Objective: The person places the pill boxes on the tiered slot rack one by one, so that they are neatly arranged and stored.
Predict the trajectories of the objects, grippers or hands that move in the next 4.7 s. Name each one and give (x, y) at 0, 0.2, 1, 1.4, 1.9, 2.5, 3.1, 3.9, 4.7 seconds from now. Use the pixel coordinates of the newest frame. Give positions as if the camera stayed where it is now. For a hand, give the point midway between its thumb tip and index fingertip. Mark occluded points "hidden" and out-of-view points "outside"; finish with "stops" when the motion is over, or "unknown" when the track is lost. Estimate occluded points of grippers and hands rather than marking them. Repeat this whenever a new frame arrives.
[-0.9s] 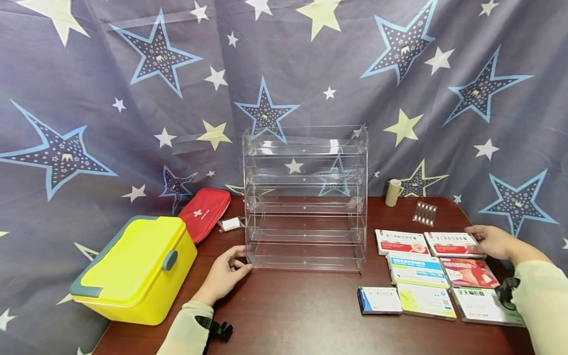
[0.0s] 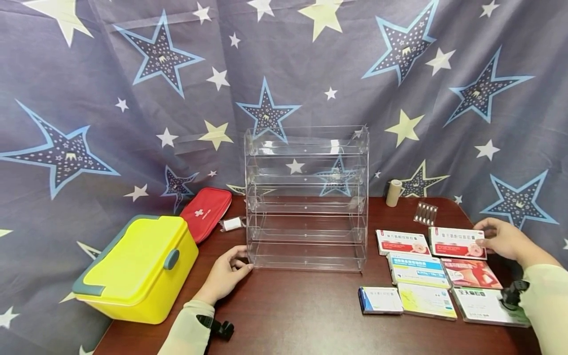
white and red pill box: (458, 243) (459, 236) (402, 128) (342, 114) (297, 129) (277, 138) stops
right hand: (470, 236) (475, 226) (424, 127) (362, 110) (313, 119) (291, 128) (291, 130) (382, 156) (413, 231)

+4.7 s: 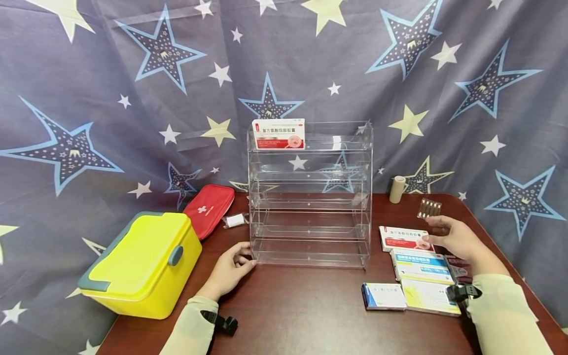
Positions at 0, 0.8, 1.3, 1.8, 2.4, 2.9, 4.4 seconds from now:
white and red pill box: (406, 239) (406, 238) (407, 238) (411, 235) (413, 230) (421, 215) (339, 111)
right hand: (416, 228) (418, 238) (418, 237) (427, 232) (428, 228) (438, 217) (360, 109)

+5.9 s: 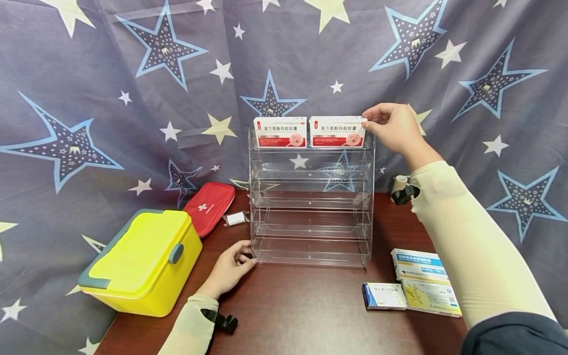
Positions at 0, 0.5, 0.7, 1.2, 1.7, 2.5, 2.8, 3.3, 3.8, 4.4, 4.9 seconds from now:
red pill box: (470, 271) (470, 271) (470, 271) (470, 271) (470, 271) (478, 269) (478, 270) (478, 270) (483, 268) (485, 243) (421, 193)
right hand: (357, 120) (367, 122) (386, 135) (452, 213) (480, 250) (485, 262) (483, 262) (483, 262) (495, 259) (503, 241) (446, 188)

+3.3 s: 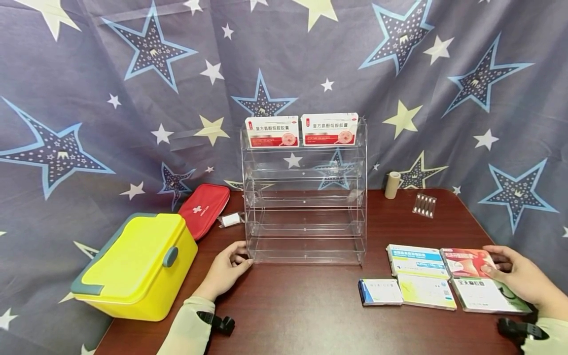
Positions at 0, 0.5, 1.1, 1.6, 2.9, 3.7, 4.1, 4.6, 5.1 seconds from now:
red pill box: (470, 263) (474, 261) (475, 237) (410, 188) (274, 162) stops
right hand: (476, 255) (487, 252) (495, 234) (436, 183) (287, 153) (283, 156) (283, 156) (283, 156) (302, 159)

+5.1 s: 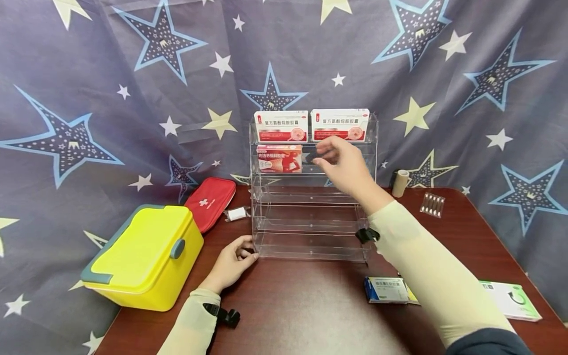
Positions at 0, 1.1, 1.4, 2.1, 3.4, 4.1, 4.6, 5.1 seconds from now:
white pill box with blue and yellow stripes: (438, 260) (438, 260) (438, 260) (432, 262) (431, 259) (438, 245) (441, 182) (371, 131)
right hand: (311, 155) (430, 242) (430, 247) (430, 253) (435, 254) (451, 239) (466, 183) (395, 127)

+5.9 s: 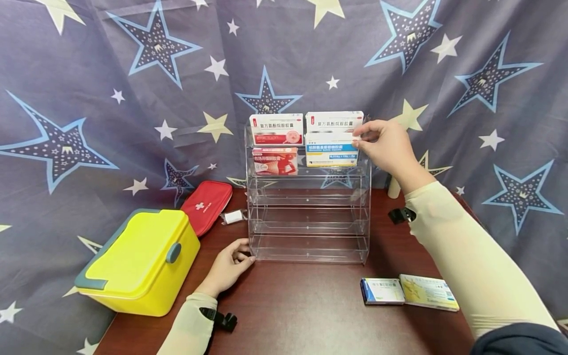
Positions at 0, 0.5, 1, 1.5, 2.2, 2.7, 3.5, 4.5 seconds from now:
white and green pill box: (478, 298) (478, 298) (478, 298) (478, 298) (478, 298) (478, 298) (494, 298) (496, 297)
right hand: (347, 138) (346, 147) (346, 150) (345, 151) (395, 182) (472, 255) (494, 286) (500, 285)

